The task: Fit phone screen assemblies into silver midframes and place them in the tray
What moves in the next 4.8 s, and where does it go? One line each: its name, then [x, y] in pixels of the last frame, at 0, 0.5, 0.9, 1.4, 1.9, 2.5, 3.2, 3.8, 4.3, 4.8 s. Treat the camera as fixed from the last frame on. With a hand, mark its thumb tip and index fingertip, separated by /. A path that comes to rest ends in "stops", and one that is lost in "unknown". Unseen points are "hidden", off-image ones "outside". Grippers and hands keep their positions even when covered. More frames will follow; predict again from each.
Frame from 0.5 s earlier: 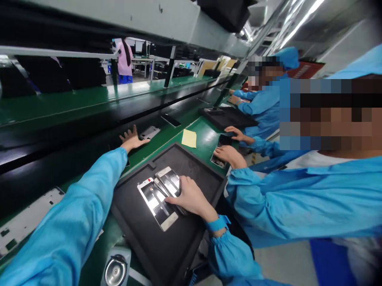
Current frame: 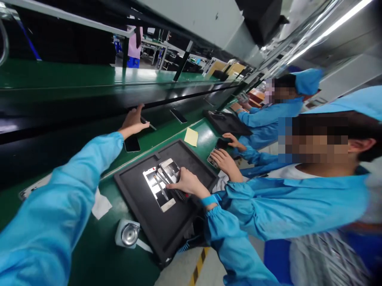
silver phone midframe: [147, 123] [86, 136] outside outside outside [20, 212] outside [23, 273] outside outside
phone screen assembly: hidden hidden hidden hidden hidden [155, 182] [64, 252] hidden hidden hidden
stack of phone screens: [164, 182] [161, 185] [155, 194] [138, 200] [141, 217] [123, 226] stops
left hand: [148, 125]/[143, 108] [56, 133]/[30, 108] outside unknown
right hand: [167, 187]/[177, 177] [168, 193]/[169, 175] [185, 185]/[170, 178] [159, 171]/[153, 177] [158, 197]/[155, 205] [156, 180]/[152, 168] [62, 271]/[91, 242] unknown

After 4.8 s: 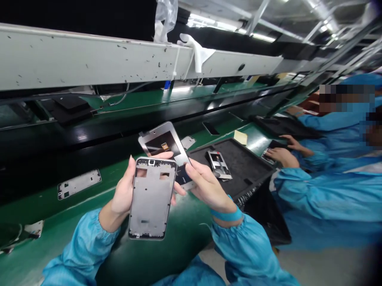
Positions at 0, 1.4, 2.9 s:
silver phone midframe: [152, 199] [148, 169] [171, 214]
phone screen assembly: [167, 149] [170, 183] [165, 210]
left hand: [134, 151]/[173, 153] [134, 152]/[141, 142] [162, 172]/[189, 186]

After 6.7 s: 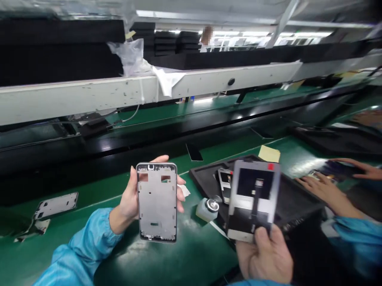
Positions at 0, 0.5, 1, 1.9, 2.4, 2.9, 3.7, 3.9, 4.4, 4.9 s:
silver phone midframe: [158, 202] [119, 217] [135, 202] [111, 189] [113, 182] [113, 178] [106, 180] [108, 182] [101, 180] [113, 208]
phone screen assembly: [253, 200] [199, 188] [142, 176] [142, 166] [147, 179] [142, 189] [133, 185] [136, 184] [122, 183] [121, 207]
left hand: [134, 163]/[168, 156] [114, 176]/[154, 177] [135, 209]/[152, 180] [102, 156]/[130, 164] [101, 155]/[130, 161] [97, 156]/[116, 146] [100, 167]/[112, 155] [106, 171]/[115, 157] [108, 176]/[113, 158] [109, 173]/[134, 182]

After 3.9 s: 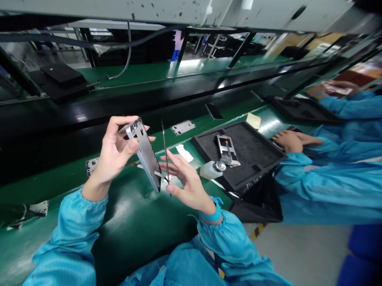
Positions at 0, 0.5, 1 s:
silver phone midframe: [145, 154] [138, 152] [159, 183]
phone screen assembly: [165, 154] [144, 155] [159, 182]
left hand: [137, 140]/[135, 122] [140, 147]/[135, 122] [144, 141]/[167, 152]
right hand: [167, 191]/[164, 151] [143, 186]/[143, 150] [179, 146]/[158, 165]

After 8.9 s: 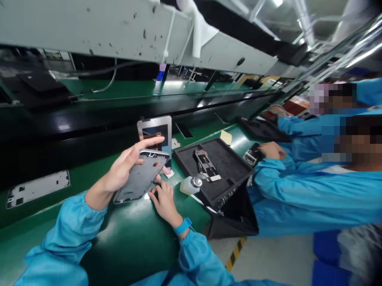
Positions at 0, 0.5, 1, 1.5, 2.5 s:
silver phone midframe: [140, 177] [153, 201] [151, 196] [154, 189] [159, 173]
phone screen assembly: [156, 137] [177, 161] [205, 179] [210, 205] [181, 172]
left hand: [135, 140]/[164, 138] [145, 155]/[183, 162] [140, 140]/[179, 152] [135, 141]/[163, 139] [139, 163]/[146, 136]
right hand: [148, 191]/[150, 194] [196, 179]/[166, 177] [216, 193]/[176, 181] [202, 234]/[193, 188] [172, 213]/[183, 170]

